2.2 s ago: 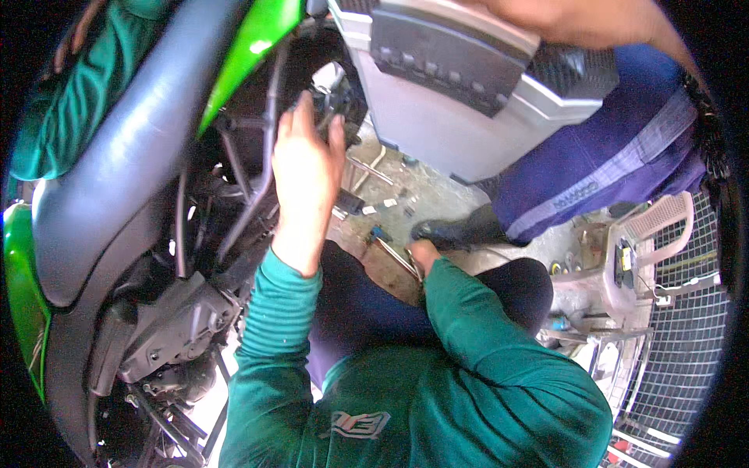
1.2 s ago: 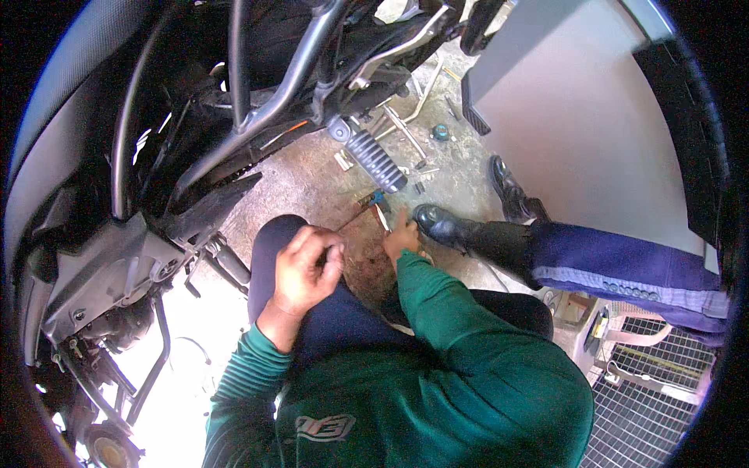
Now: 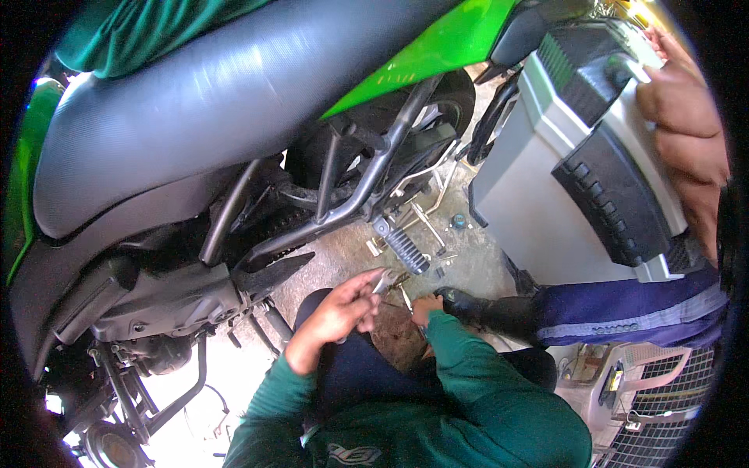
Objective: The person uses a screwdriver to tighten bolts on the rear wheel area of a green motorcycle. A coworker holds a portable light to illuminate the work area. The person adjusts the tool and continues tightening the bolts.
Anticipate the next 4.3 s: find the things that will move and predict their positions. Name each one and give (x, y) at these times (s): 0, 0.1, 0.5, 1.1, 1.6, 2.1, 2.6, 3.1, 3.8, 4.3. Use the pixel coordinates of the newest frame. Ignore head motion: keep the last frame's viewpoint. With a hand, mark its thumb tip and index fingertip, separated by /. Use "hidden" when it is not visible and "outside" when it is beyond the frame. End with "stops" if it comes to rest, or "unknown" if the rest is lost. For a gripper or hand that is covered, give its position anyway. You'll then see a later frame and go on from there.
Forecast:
blue-handled screwdriver: (423, 318) (426, 320) (419, 312) (466, 287) (442, 264) (445, 254) (461, 255) (463, 238) (448, 258) (446, 256)
small silver wrench: (382, 284) (352, 287) hidden hidden hidden hidden hidden hidden hidden hidden
left hand: (371, 300)/(378, 273) (347, 304)/(353, 269) (305, 187)/(316, 156) (362, 186)/(378, 167) (351, 199)/(371, 185) (382, 205)/(378, 178) (378, 203)/(376, 168) (378, 200)/(376, 168) (379, 208)/(379, 181) (378, 204)/(380, 173)
right hand: (415, 311)/(416, 306) (421, 313)/(421, 308) (444, 328)/(436, 318) (463, 320)/(472, 289) (443, 298)/(448, 263) (456, 287)/(455, 258) (455, 277)/(464, 250) (467, 264)/(463, 240) (450, 288)/(453, 263) (446, 287)/(455, 263)

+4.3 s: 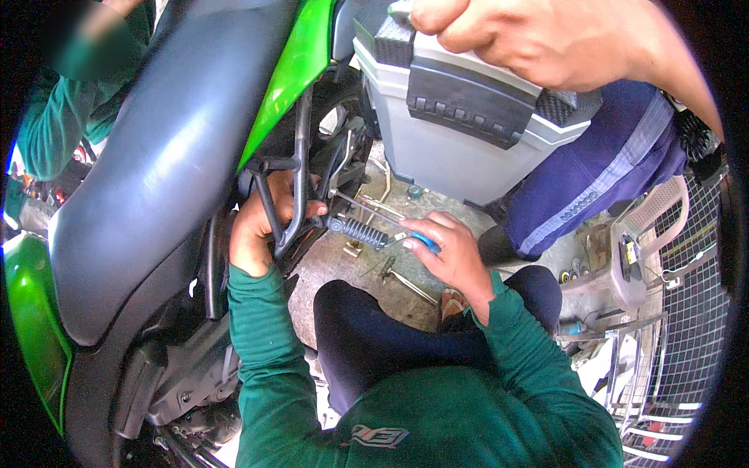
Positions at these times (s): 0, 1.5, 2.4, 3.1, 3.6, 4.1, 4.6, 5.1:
blue-handled screwdriver: (393, 222) (412, 202) (394, 223) (389, 227) (394, 221) (391, 214) stops
left hand: (321, 210)/(314, 186) (386, 206)/(408, 210) (354, 180)/(347, 170) (364, 173)/(357, 163) (366, 164)/(362, 157) (354, 161)/(352, 155) (353, 161)/(348, 155) (350, 174)/(347, 169)
right hand: (409, 247)/(406, 225) (414, 223)/(419, 225) (409, 245)/(410, 229) (407, 247)/(406, 229) (415, 242)/(413, 222) (424, 234)/(414, 215) (413, 214)/(411, 220) (406, 229)/(437, 227)

